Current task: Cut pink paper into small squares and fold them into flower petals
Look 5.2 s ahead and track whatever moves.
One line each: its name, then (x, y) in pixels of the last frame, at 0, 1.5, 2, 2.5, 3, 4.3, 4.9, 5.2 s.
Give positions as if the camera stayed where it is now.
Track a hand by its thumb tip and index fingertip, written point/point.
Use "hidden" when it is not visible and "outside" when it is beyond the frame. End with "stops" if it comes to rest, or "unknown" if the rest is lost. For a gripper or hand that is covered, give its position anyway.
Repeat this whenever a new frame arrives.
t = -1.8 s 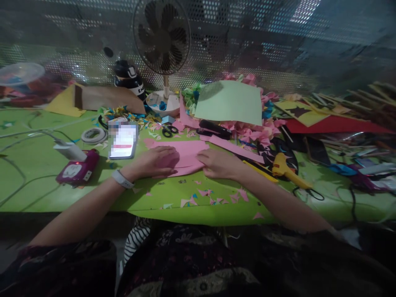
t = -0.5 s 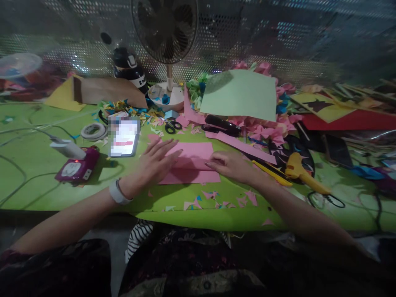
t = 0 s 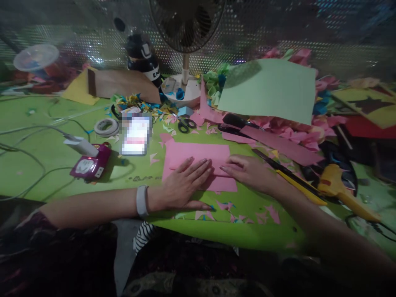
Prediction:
left hand: (208, 213)/(215, 168) (209, 206)/(214, 164) (208, 205)/(215, 165) (209, 206)/(216, 165) (209, 206)/(219, 167) (207, 206)/(213, 172) (177, 201)/(182, 165) (175, 202)/(179, 164)
right hand: (220, 166)/(227, 172) (222, 160)/(225, 166) (222, 160)/(226, 166) (229, 163)/(238, 170) (229, 162)/(239, 169) (206, 189)/(209, 158) (229, 204)/(230, 166) (211, 169)/(219, 174)

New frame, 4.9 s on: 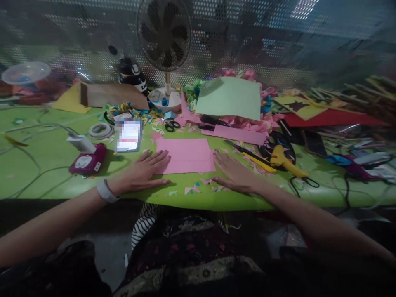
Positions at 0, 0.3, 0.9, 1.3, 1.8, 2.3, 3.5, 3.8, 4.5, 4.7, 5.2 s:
yellow and black utility knife: (252, 157) (252, 157) (252, 157) (252, 157) (252, 157) (252, 157) (247, 155) (244, 155) (243, 147) (239, 147) (232, 150)
left hand: (170, 183)/(172, 156) (168, 184)/(170, 156) (168, 185)/(170, 156) (167, 182)/(169, 157) (201, 161)/(191, 164) (179, 162)/(166, 165) (196, 159)/(191, 152) (197, 159)/(191, 152) (196, 159)/(192, 153) (196, 159)/(192, 154) (193, 147)/(184, 151)
right hand: (212, 180)/(210, 154) (195, 155)/(201, 159) (197, 163)/(206, 165) unknown

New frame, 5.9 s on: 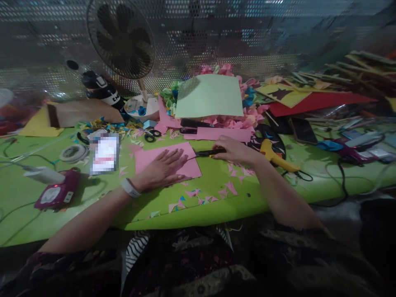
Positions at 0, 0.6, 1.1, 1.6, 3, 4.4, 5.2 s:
yellow and black utility knife: (213, 153) (212, 155) (211, 157) (212, 155) (224, 146) (194, 165) (187, 166)
left hand: (183, 178)/(188, 157) (183, 178)/(188, 157) (183, 178)/(186, 156) (184, 175)/(187, 151) (174, 177)/(180, 156) (164, 167)/(174, 154) (151, 167)/(164, 160)
right hand: (213, 157)/(212, 153) (212, 158)/(206, 156) (208, 161)/(201, 159) (211, 158)/(204, 156) (222, 150)/(217, 148) (194, 166)/(188, 161) (192, 168)/(184, 163)

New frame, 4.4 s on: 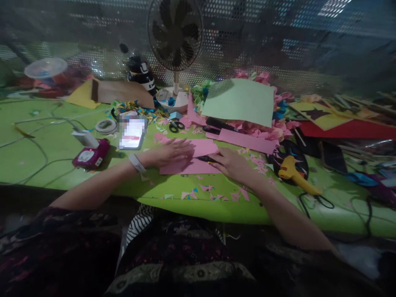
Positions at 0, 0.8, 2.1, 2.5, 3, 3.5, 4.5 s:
yellow and black utility knife: (214, 162) (199, 161) (187, 160) (187, 161) (180, 162) (174, 162) (278, 168)
left hand: (184, 157)/(195, 147) (170, 155)/(183, 151) (171, 151)/(173, 150) (170, 150)/(173, 150) (170, 150)/(174, 149) (168, 151)/(173, 149) (175, 157)/(174, 153)
right hand: (212, 163)/(206, 158) (210, 164)/(203, 158) (200, 164)/(195, 160) (197, 163)/(191, 160) (193, 164)/(187, 159) (184, 164)/(180, 161) (209, 155)/(206, 141)

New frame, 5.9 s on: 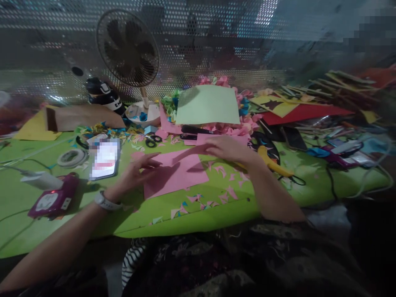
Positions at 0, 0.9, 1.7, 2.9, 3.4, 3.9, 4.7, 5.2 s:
pink paper strip: (183, 155) (167, 164) (170, 155) (185, 152) (181, 161) (181, 156) (189, 156) (188, 158)
long pink paper strip: (218, 139) (179, 165) (171, 155) (184, 149) (180, 158) (180, 154) (189, 154) (188, 156)
small pink paper scrap: (139, 156) hidden hidden (134, 156) (136, 149) (141, 148) (160, 136) (165, 141)
left hand: (158, 170)/(160, 155) (163, 176)/(162, 150) (158, 170)/(158, 150) (137, 155)/(136, 156) (133, 148)/(132, 147) (141, 151)/(137, 142) (155, 139)/(154, 135) (161, 143)/(163, 139)
right hand: (204, 152)/(204, 155) (189, 170)/(167, 161) (187, 162)/(182, 151) (191, 157)/(187, 151) (192, 163)/(187, 155) (195, 158)/(185, 149) (196, 161)/(189, 160) (200, 159)/(192, 157)

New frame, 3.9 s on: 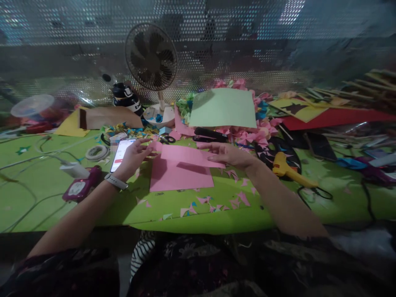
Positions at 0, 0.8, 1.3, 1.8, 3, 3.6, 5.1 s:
pink paper strip: (192, 157) (200, 157) (199, 160) (201, 161) (198, 168) (197, 167) (188, 164)
long pink paper strip: (192, 154) (201, 155) (199, 157) (201, 158) (198, 166) (197, 164) (185, 159)
small pink paper scrap: (156, 147) (173, 136) (178, 141) (177, 135) hidden hidden hidden
left hand: (156, 149)/(152, 141) (170, 139)/(168, 135) (174, 143)/(176, 140) (177, 139)/(179, 139) (195, 147)/(193, 153) (195, 143)/(193, 137) (184, 156)/(186, 152)
right hand: (206, 160)/(197, 150) (207, 163)/(201, 161) (211, 161)/(204, 159) (210, 164)/(202, 162) (206, 171)/(195, 170) (205, 168)/(195, 166) (186, 162)/(193, 167)

